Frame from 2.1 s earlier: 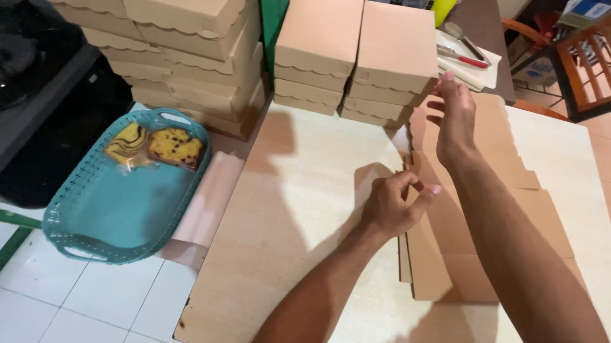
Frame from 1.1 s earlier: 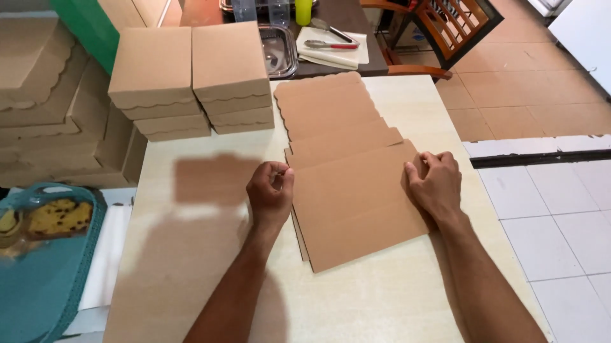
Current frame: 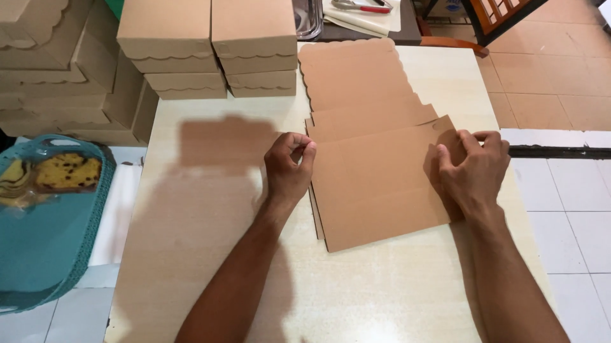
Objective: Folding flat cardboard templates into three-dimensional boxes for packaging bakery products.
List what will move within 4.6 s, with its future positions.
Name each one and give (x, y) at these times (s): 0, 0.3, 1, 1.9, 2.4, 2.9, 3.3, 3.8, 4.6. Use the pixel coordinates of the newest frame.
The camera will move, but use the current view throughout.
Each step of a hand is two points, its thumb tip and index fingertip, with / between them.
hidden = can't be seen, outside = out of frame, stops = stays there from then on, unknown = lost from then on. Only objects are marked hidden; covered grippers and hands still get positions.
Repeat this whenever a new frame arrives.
flat brown cardboard box template: (375, 136) (376, 134) (380, 125) (386, 130) (380, 134) (384, 140) stops
left hand: (311, 145)/(310, 149) (308, 143)/(308, 147) (308, 143)/(307, 143) (329, 158)/(315, 133) (319, 159)/(320, 132) (321, 164)/(334, 152) (312, 160)/(323, 148) (319, 168)/(329, 153) (321, 161)/(335, 157)
right hand: (442, 147)/(458, 132) (446, 146)/(456, 130) (473, 138)/(478, 139) (483, 139)/(492, 141) (466, 144)/(458, 153) (429, 180)/(439, 150) (399, 228)/(386, 189) (392, 207)/(392, 195) (384, 178)/(379, 177)

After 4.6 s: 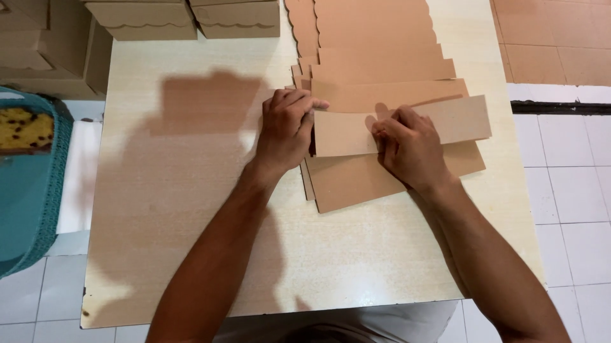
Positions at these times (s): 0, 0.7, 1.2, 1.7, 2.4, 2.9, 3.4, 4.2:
left hand: (311, 113)/(327, 108) (335, 144)/(331, 109) (336, 147)/(331, 110) (310, 102)/(323, 103) (346, 139)/(342, 109) (359, 158)/(367, 136) (346, 152)/(354, 124) (360, 162)/(348, 102)
right hand: (379, 132)/(374, 132) (389, 149)/(400, 129) (444, 136)/(462, 118) (431, 112)/(425, 118) (410, 186)/(411, 156) (400, 183)/(407, 158) (374, 156)/(384, 130) (358, 158)/(363, 155)

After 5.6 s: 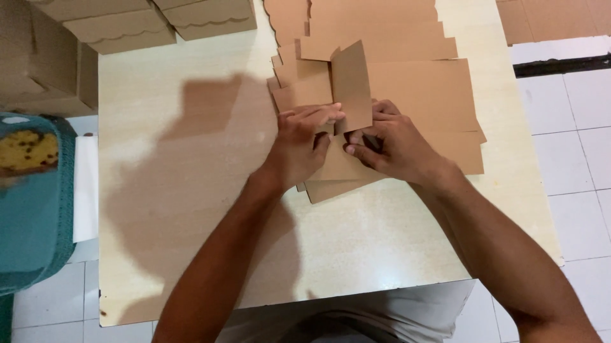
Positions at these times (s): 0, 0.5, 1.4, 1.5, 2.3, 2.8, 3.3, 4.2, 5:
flat brown cardboard box template: (380, 64) (383, 64) (389, 62) stops
left hand: (330, 133)/(343, 116) (334, 136)/(346, 123) (337, 137)/(336, 96) (334, 123)/(337, 95) (337, 126)/(336, 84) (336, 125)/(335, 118) (341, 132)/(339, 126) (360, 112)/(341, 93) (373, 177)/(347, 135)
right hand: (350, 150)/(357, 149) (366, 123)/(383, 94) (365, 122)/(368, 108) (365, 122)/(367, 110) (366, 120)/(369, 116) (368, 122)/(369, 114) (366, 123)/(367, 114) (365, 123)/(370, 121) (367, 125)/(365, 121)

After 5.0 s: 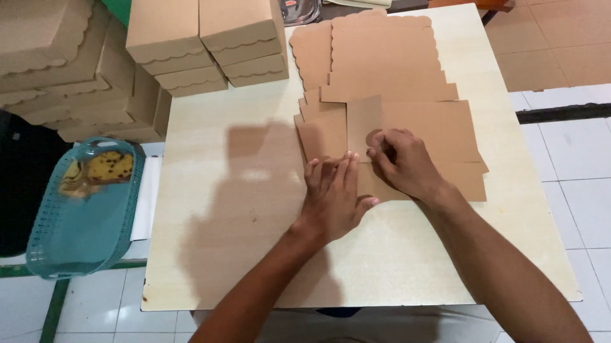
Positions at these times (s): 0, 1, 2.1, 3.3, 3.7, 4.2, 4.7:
flat brown cardboard box template: (391, 103) (393, 103) (382, 108) (350, 118) (351, 112) (355, 116) (349, 117)
left hand: (376, 197)/(355, 161) (372, 162)/(353, 107) (332, 148)/(321, 113) (327, 149)/(317, 117) (327, 148)/(319, 120) (330, 147)/(322, 118) (329, 147)/(324, 118)
right hand: (373, 153)/(371, 150) (394, 130)/(402, 125) (447, 119)/(466, 116) (404, 150)/(438, 102) (405, 150)/(445, 97) (415, 161)/(418, 112) (385, 161)/(408, 107)

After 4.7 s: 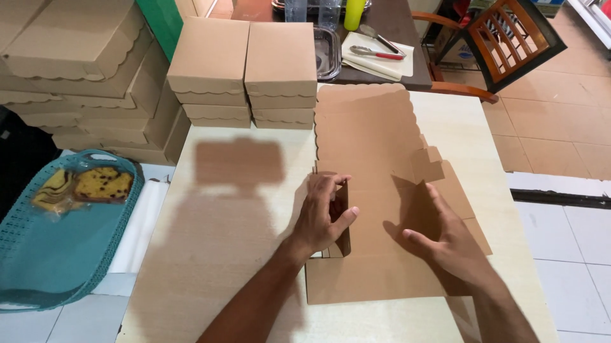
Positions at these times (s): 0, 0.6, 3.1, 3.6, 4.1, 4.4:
flat brown cardboard box template: (375, 183) (373, 186) (378, 212) (351, 209) (400, 229) (416, 213)
right hand: (405, 232)/(429, 183) (375, 240)/(403, 189) (350, 229)/(359, 224) (358, 207)/(360, 206) (406, 223)/(410, 220) (442, 248)/(438, 237)

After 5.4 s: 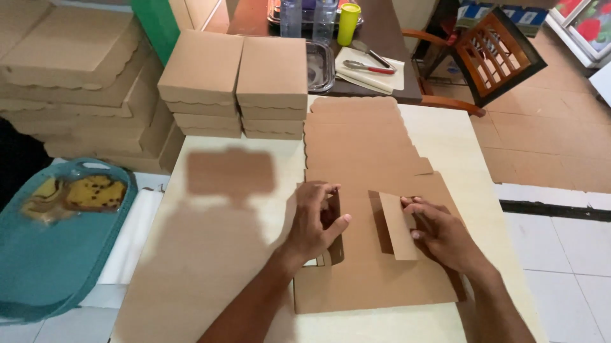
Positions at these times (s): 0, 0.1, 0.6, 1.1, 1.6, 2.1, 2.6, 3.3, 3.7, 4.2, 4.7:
flat brown cardboard box template: (361, 193) (360, 188) (347, 167) (330, 154) stops
left hand: (351, 219)/(341, 189) (348, 215)/(338, 185) (333, 198)/(323, 169) (314, 188)/(302, 160) (314, 186)/(302, 158) stops
right hand: (409, 234)/(405, 209) (407, 231)/(403, 205) (391, 205)/(388, 184) (382, 206)/(372, 186) (382, 196)/(380, 193) (385, 204)/(380, 202) (388, 208)/(382, 208) (387, 210)/(379, 203) (389, 209)/(379, 201) (386, 218)/(378, 204) (392, 214)/(388, 204)

